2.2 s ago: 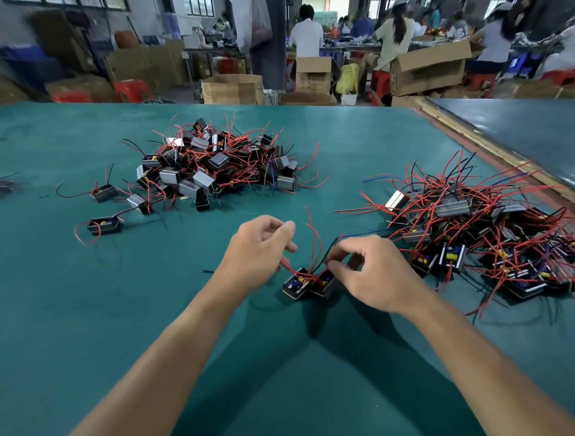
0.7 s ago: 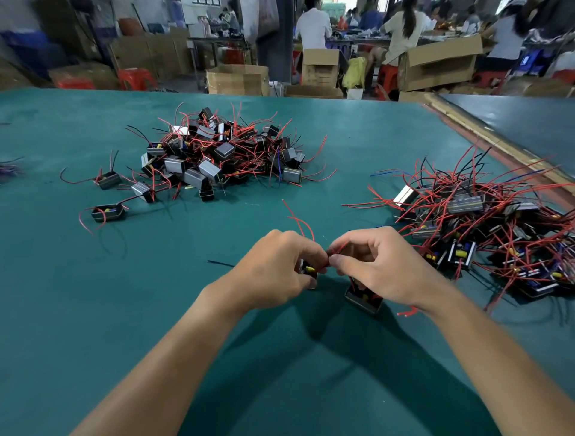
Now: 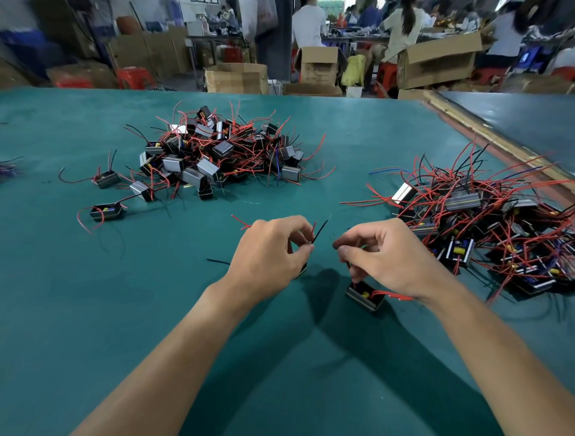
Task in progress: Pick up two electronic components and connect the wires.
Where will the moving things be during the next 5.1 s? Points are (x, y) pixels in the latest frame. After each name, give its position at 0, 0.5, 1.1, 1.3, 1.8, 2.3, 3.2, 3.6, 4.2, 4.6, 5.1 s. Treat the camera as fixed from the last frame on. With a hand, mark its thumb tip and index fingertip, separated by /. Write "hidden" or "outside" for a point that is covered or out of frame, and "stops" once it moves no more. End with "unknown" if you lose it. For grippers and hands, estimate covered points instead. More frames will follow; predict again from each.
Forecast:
small black wired module with metal casing: (300, 268) (297, 271) (294, 274) (293, 277) (294, 280) (305, 290) (303, 294) (302, 293) (297, 297) (299, 299) (302, 297)
small black wired module with metal casing: (366, 296) (365, 297) (364, 302) (363, 298) (358, 297) (358, 297) (352, 293) stops
left hand: (311, 244)/(310, 242) (303, 251)/(317, 246) (309, 220)/(313, 255) (323, 251)/(316, 258) (325, 256)/(324, 254) (330, 241)/(331, 247) (338, 248)/(343, 254) (338, 248)/(334, 260) (335, 253)/(333, 254) (337, 253)/(338, 257) (332, 247)/(333, 254)
right hand: (339, 250)/(336, 252) (344, 246)/(346, 253) (335, 250)/(340, 258) (337, 250)/(340, 258) (339, 246)/(341, 252) (336, 248)/(341, 252) (344, 238)/(345, 242) (342, 240)/(340, 244) (338, 247)/(331, 243) (343, 245)/(330, 236) (344, 250)/(322, 234)

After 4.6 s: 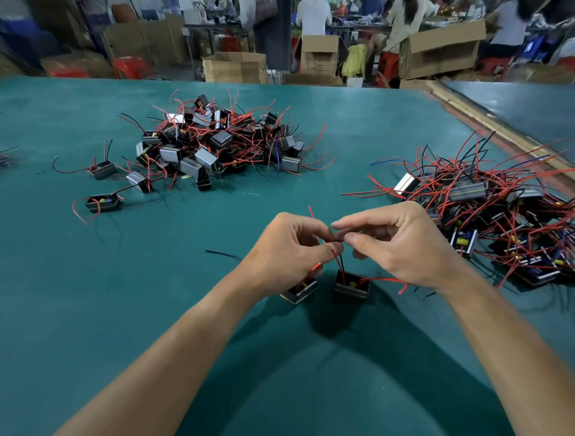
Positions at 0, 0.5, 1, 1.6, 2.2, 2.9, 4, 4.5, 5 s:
right hand: (345, 235)/(332, 225) (346, 241)/(323, 224) (342, 242)/(323, 229) (340, 243)/(345, 251) (343, 235)/(342, 236) (341, 233)/(351, 246) (337, 239)/(341, 246) (333, 244)/(331, 249) (338, 236)/(343, 253)

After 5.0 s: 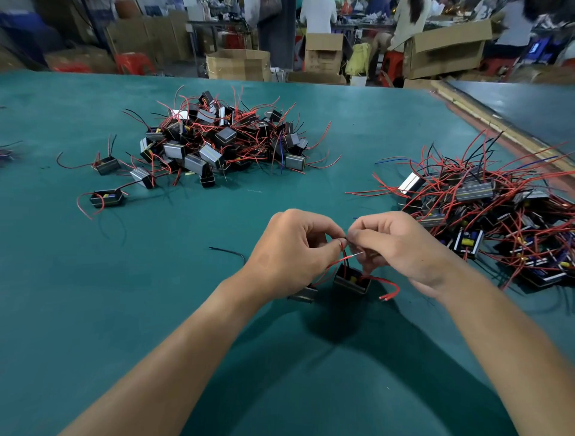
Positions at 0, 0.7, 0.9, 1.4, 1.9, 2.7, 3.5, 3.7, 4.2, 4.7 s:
right hand: (343, 234)/(348, 252) (342, 236)/(343, 237) (343, 232)/(348, 238) (343, 234)/(350, 246) (343, 241)/(339, 235) (345, 258)/(363, 256) (341, 239)/(345, 231) (341, 239)/(341, 235) (346, 236)/(350, 245) (346, 239)/(347, 240)

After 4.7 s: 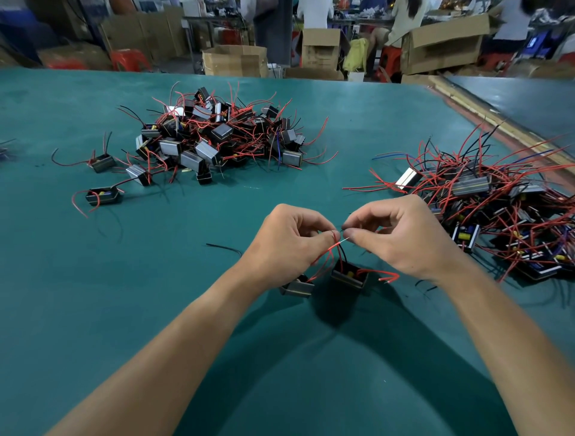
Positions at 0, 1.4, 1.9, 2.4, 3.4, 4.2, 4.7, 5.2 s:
left hand: (336, 232)/(336, 243) (343, 216)/(342, 235) (350, 253)/(346, 252) (337, 234)/(346, 231) (344, 239)/(351, 243) (344, 240)/(346, 246) (344, 239)/(347, 249) (348, 242)/(354, 249)
right hand: (343, 234)/(344, 235) (350, 231)/(351, 228) (352, 222)/(349, 225) (345, 226)/(343, 216) (344, 229)/(349, 237) (347, 232)/(346, 235) (349, 231)/(352, 239) (359, 235)/(347, 225)

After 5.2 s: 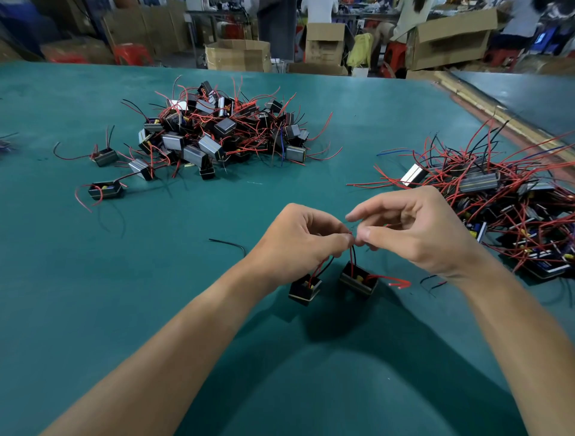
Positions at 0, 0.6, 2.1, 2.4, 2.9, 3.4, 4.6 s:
right hand: (361, 232)/(348, 221) (359, 239)/(353, 235) (355, 240)/(364, 248) (355, 239)/(356, 239) (349, 225)/(366, 246) (352, 236)/(361, 244) (355, 246)/(368, 253)

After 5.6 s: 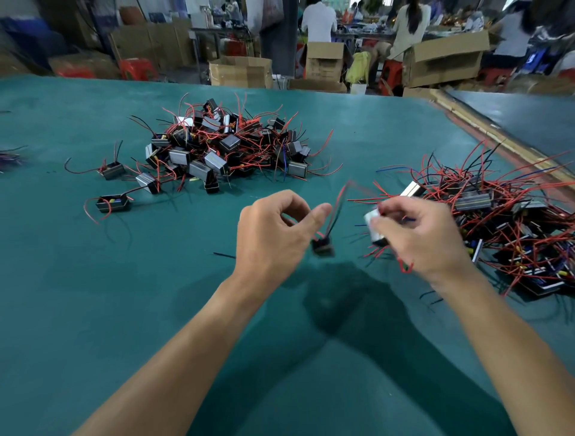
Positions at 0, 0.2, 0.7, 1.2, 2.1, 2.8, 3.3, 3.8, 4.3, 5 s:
small black wired module with metal casing: (323, 246) (428, 160) (414, 190) stops
small black wired module with metal casing: (376, 227) (473, 170) (437, 174) stops
small black wired module with metal casing: hidden hidden hidden hidden (346, 245) (343, 229) (341, 207) stops
small black wired module with metal casing: (215, 162) (215, 162) (215, 162) (215, 162) (292, 222) (292, 234) (261, 216) (309, 276) (315, 272) (294, 273)
small black wired module with metal casing: hidden hidden hidden hidden (326, 230) (309, 252) (275, 198) (333, 287) (352, 290) (354, 290)
left hand: (327, 202)/(309, 225) (317, 200)/(305, 226) (316, 221)/(297, 240) (235, 183)/(206, 150) (311, 243)/(307, 216) (316, 251)/(311, 240) (269, 193)/(273, 195) (330, 272)/(333, 261) (325, 242)/(335, 256) (322, 248)/(317, 239)
right hand: (367, 214)/(370, 217) (473, 159)/(489, 163) (354, 236)/(353, 227) (338, 261)/(339, 261) (329, 265)/(332, 226) (339, 260)/(327, 255) (334, 271)/(329, 219) (366, 248)/(349, 235) (384, 256)/(351, 255) (367, 244)/(360, 241)

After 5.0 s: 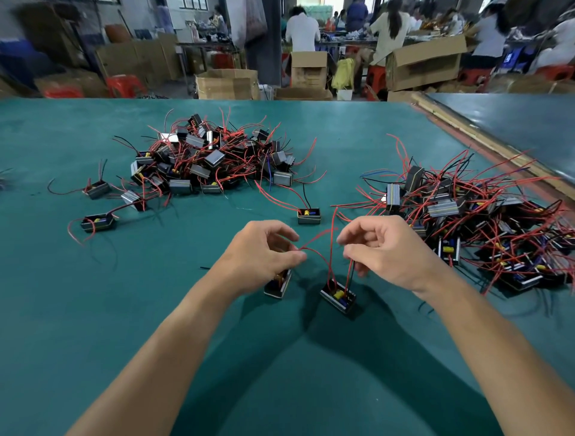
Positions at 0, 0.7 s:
small black wired module with metal casing: (338, 296) (349, 259)
left hand: (304, 256)/(299, 247) (295, 254)/(285, 255)
right hand: (348, 250)/(341, 247) (347, 237)/(347, 231)

